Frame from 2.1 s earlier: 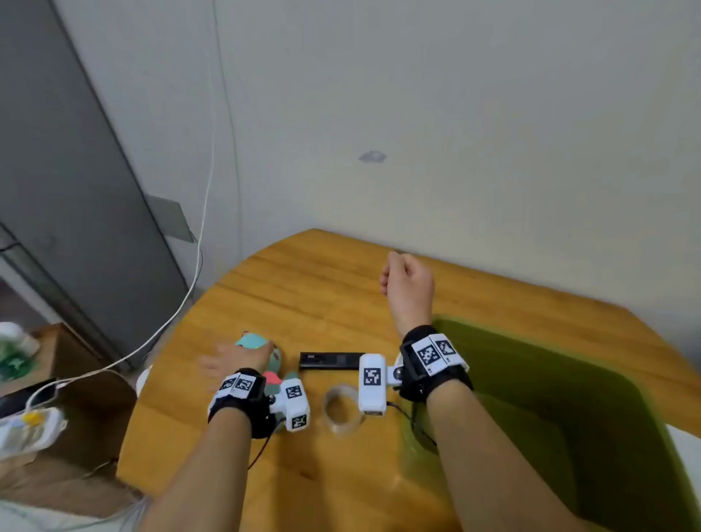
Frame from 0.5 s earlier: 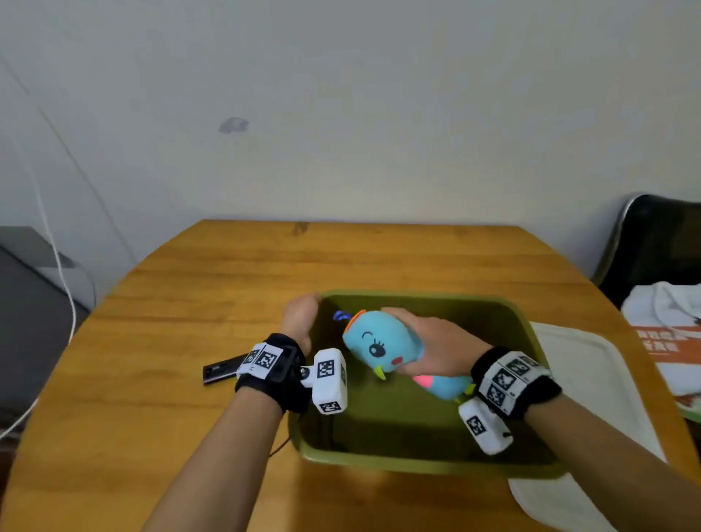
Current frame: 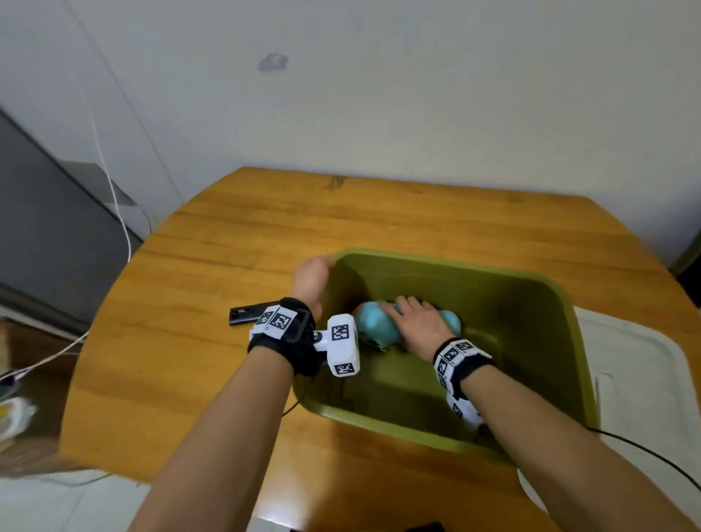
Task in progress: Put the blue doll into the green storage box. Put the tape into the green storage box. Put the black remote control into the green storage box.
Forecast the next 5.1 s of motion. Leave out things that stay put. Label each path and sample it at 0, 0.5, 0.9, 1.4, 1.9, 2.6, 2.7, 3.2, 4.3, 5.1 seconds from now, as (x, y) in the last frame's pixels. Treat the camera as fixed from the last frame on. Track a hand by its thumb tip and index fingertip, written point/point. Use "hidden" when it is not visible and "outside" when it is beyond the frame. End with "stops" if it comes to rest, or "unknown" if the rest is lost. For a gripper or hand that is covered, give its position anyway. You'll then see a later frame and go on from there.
blue plush bird doll: (403, 326) (393, 350) stops
clear tape roll: hidden hidden (275, 356) (257, 265) (351, 273) (357, 343) (357, 351) (359, 382) stops
black remote control: (259, 313) (259, 313) (259, 313) (259, 313) (259, 313) (259, 313) (259, 313) (259, 313) (271, 222) (459, 329)
left hand: (332, 266)/(339, 262) (276, 263)/(286, 257) (280, 349)/(264, 341) (244, 274)/(245, 265) (348, 263)/(342, 246) (326, 274)/(339, 273) (327, 273)/(336, 272) (303, 270)/(319, 276) (289, 205)/(285, 209) (351, 250)/(339, 248)
right hand: (407, 337)/(383, 297) (383, 328)/(386, 295) (355, 257)/(356, 254) (290, 237)/(297, 223) (356, 234)/(312, 248) (371, 386)/(345, 381) (374, 390)/(343, 382) (380, 397)/(345, 363) (352, 249)/(360, 211) (442, 333)/(464, 330)

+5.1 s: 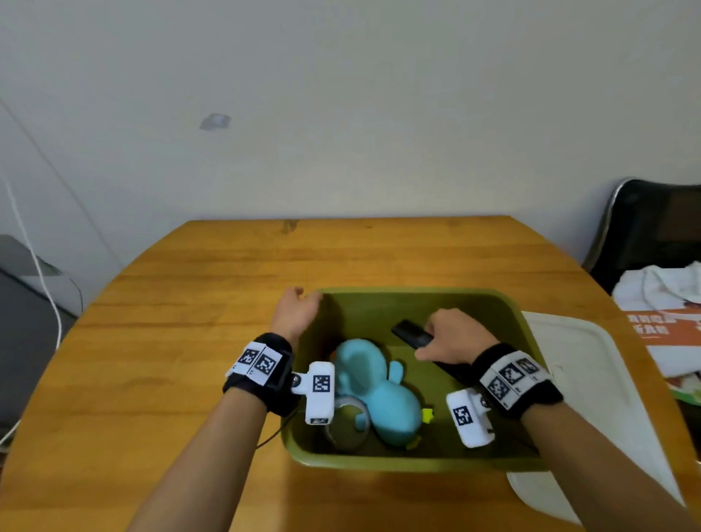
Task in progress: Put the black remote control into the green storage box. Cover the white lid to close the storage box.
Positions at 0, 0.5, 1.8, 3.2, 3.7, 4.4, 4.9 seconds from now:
black remote control: (434, 351) (421, 373) (468, 408) hidden hidden hidden hidden
white plastic box lid: (586, 406) (586, 406) (586, 406) (457, 348) (420, 376) (414, 375) (415, 378)
left hand: (321, 292)/(307, 291) (316, 306)/(306, 307) (483, 291)/(463, 294) (302, 243)/(312, 246) (311, 330)/(313, 338) (318, 339)/(293, 354) (312, 332)/(297, 335)
right hand: (419, 357)/(437, 351) (417, 389)/(422, 369) (577, 360)/(588, 369) (443, 332)/(438, 305) (406, 364)/(387, 346) (423, 340)/(420, 324) (518, 354)/(542, 346)

